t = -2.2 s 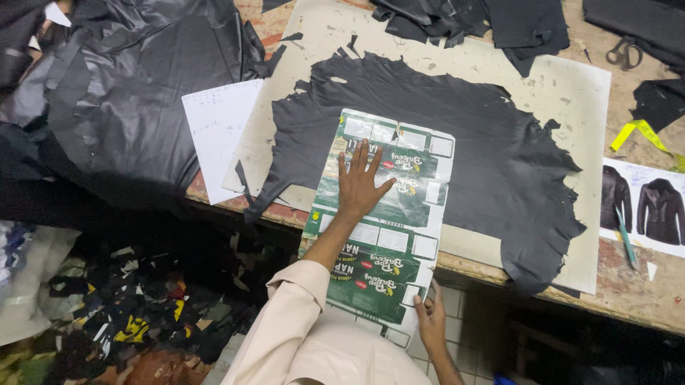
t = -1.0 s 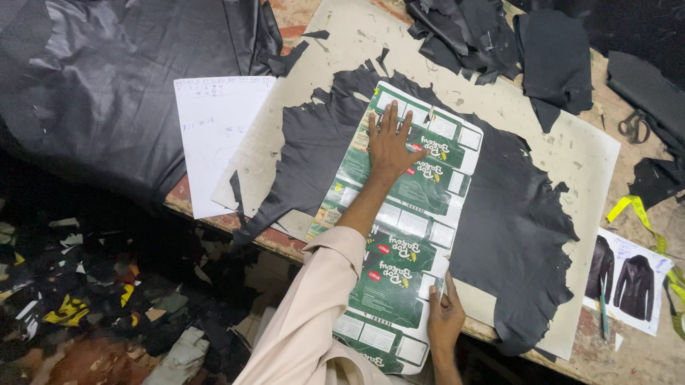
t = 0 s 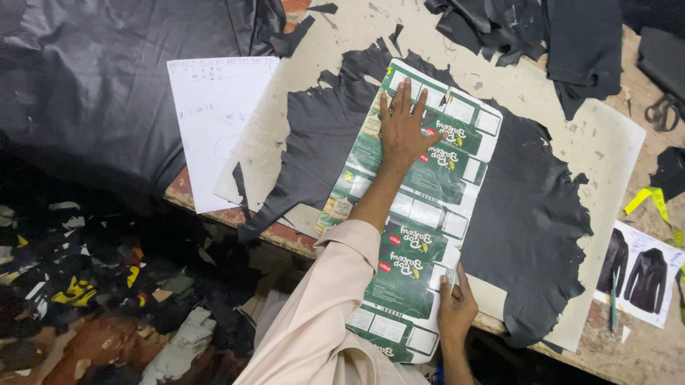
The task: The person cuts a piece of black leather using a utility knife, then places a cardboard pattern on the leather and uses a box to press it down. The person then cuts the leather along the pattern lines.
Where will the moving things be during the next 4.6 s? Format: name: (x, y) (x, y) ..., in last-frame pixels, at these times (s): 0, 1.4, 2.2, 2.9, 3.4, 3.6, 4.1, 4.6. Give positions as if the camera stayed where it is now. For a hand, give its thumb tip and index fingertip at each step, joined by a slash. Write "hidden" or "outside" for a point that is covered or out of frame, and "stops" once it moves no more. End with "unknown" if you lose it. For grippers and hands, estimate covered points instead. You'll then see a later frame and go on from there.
green printed cardboard pattern: (411, 209) (392, 213) (396, 211) (408, 178) (402, 176) (401, 183) (377, 196) (381, 198)
left hand: (449, 136)/(425, 87) (441, 139)/(419, 89) (436, 137)/(414, 89) (426, 153)/(404, 106) (416, 158)/(393, 110) (422, 152)/(400, 103) (422, 134)/(404, 85) (443, 134)/(420, 80)
right hand: (444, 280)/(459, 265) (433, 278)/(449, 263) (431, 271)/(464, 251) (456, 194)/(489, 159) (488, 184)/(535, 165) (497, 176)/(544, 165) (485, 252)/(515, 227) (536, 309)/(554, 296)

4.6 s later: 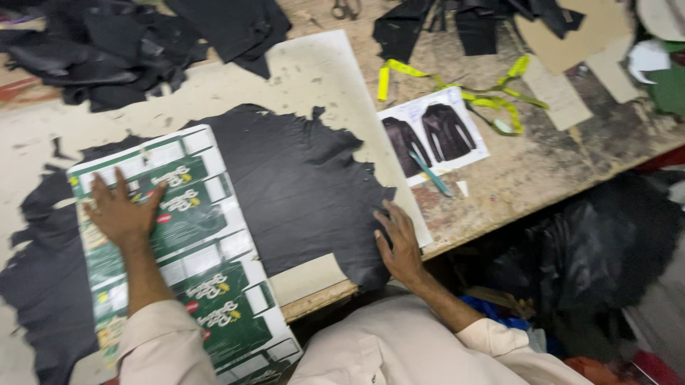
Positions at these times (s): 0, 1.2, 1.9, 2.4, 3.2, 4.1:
green printed cardboard pattern: (182, 267) (179, 265) (175, 243) (191, 262) (212, 255) (221, 251)
pale tailor's chalk: (503, 126) (503, 126) (505, 129) (401, 205) (209, 349) (136, 326)
left hand: (172, 179)/(113, 158) (171, 180)/(112, 161) (174, 177)/(112, 156) (167, 175)/(100, 155) (180, 176)/(122, 163) (175, 237)/(159, 168)
right hand: (380, 232)/(380, 211) (403, 216)/(410, 186) (518, 133)/(513, 110) unknown

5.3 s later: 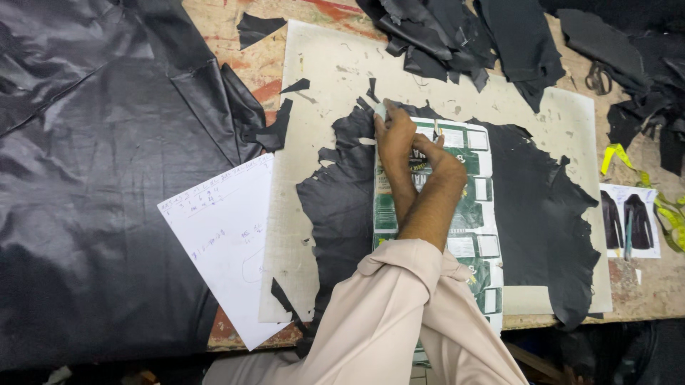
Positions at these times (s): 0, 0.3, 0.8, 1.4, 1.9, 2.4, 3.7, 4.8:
green printed cardboard pattern: (449, 230) (444, 227) (435, 233) (430, 236) (438, 237) (441, 235) (415, 242) (406, 236)
pale tailor's chalk: (380, 110) (378, 109) (377, 187) (375, 271) (380, 167) (379, 110) hidden (508, 286)
left hand: (412, 199)/(435, 155) (412, 204)/(433, 159) (389, 196)/(425, 149) (418, 205)/(430, 153) (412, 195)/(433, 144) (406, 190)/(435, 141) (396, 204)/(408, 146) (399, 198)/(419, 136)
right hand: (367, 99)/(381, 73) (366, 100)/(377, 79) (375, 206)/(383, 195) (371, 284)/(380, 265) (370, 177)/(383, 159) (368, 112)/(382, 90) (399, 117)/(388, 99) (505, 287)/(509, 281)

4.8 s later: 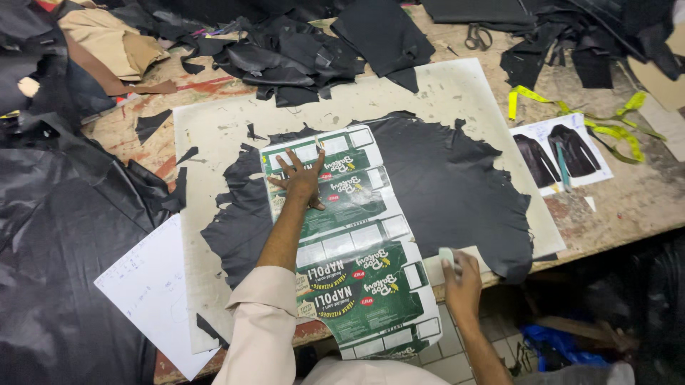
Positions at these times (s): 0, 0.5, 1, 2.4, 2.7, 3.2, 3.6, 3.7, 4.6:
green printed cardboard pattern: (345, 242) (346, 241) (351, 245) (382, 244) stops
pale tailor's chalk: (446, 257) (439, 311) (435, 299) (457, 288) (457, 288) (456, 288) (456, 288) (456, 288) (459, 294)
left hand: (324, 210)/(323, 151) (333, 201)/(330, 170) (339, 193)/(310, 170) (362, 189)/(337, 166) (361, 186)/(341, 167) (387, 192)/(343, 169) (387, 193)/(344, 168) stops
right hand: (442, 258)/(448, 251) (433, 311)/(431, 304) (433, 303)/(429, 297) (455, 293)/(450, 282) (455, 292)/(450, 281) (453, 293)/(448, 283) (453, 292)/(448, 283) (453, 292)/(448, 283) (458, 297)/(453, 291)

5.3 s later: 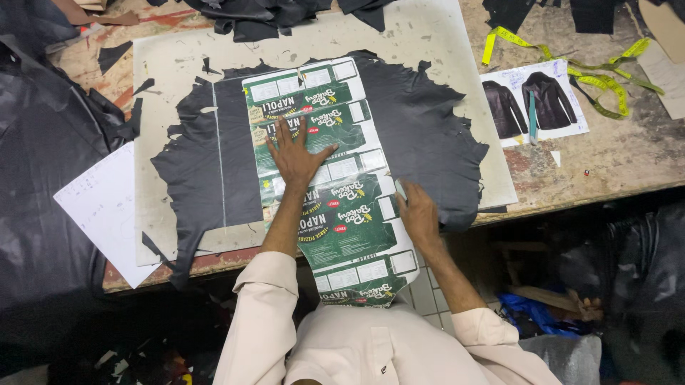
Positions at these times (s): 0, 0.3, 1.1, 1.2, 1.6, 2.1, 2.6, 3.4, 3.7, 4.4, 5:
green printed cardboard pattern: (326, 182) (328, 180) (335, 190) (333, 191) (334, 188) (331, 179) (314, 174) (569, 11) stops
pale tailor's chalk: (400, 190) (396, 178) (350, 50) (350, 49) (396, 184) (393, 249) (380, 235) (527, 150) stops
teal utility knife: (532, 118) (532, 118) (532, 118) (532, 118) (532, 118) (532, 118) (532, 118) (532, 118) (532, 118) (532, 100) (420, 92)
left hand: (342, 144)/(302, 112) (342, 146)/(304, 113) (342, 150)/(306, 118) (342, 151)/(306, 119) (341, 149)/(306, 117) (343, 142)/(308, 107) (305, 140)/(276, 118) (293, 251)/(290, 241) (335, 198)/(321, 174) (408, 285)/(419, 267) (343, 123)/(334, 103)
right hand: (398, 194)/(402, 180) (392, 181)/(397, 168) (340, 49)/(344, 29) (340, 49)/(344, 30) (390, 184)/(397, 169) (397, 253)/(399, 249) (384, 237)/(386, 224) (521, 144)/(531, 137) (535, 152)/(550, 145) (521, 106)/(542, 89) (417, 75)/(419, 63)

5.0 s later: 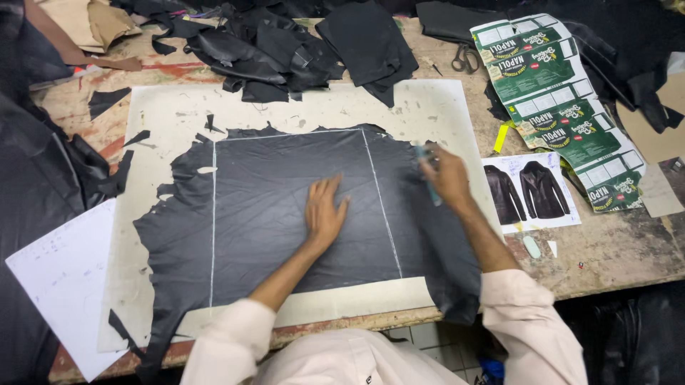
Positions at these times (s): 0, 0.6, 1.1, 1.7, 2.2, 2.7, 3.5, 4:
teal utility knife: (428, 176) (370, 139) (372, 139) (474, 136) (479, 151) stops
folded black leather piece: (449, 21) (449, 21) (449, 21) (449, 21) (460, 12) outside (560, 10) (560, 10)
black leather panel: hidden hidden hidden hidden hidden (459, 27) outside (516, 86)
left hand: (347, 197)/(340, 177) (365, 127)/(346, 99) (365, 127)/(347, 101) (361, 128)/(348, 106) (358, 127)/(336, 109) (356, 130)/(330, 109) (357, 128)/(329, 108) (397, 142)/(360, 95)
right hand: (425, 157)/(427, 146) (369, 143)/(372, 130) (371, 142)/(375, 130) (469, 140)/(478, 126) (447, 44)/(438, 32) outside outside outside

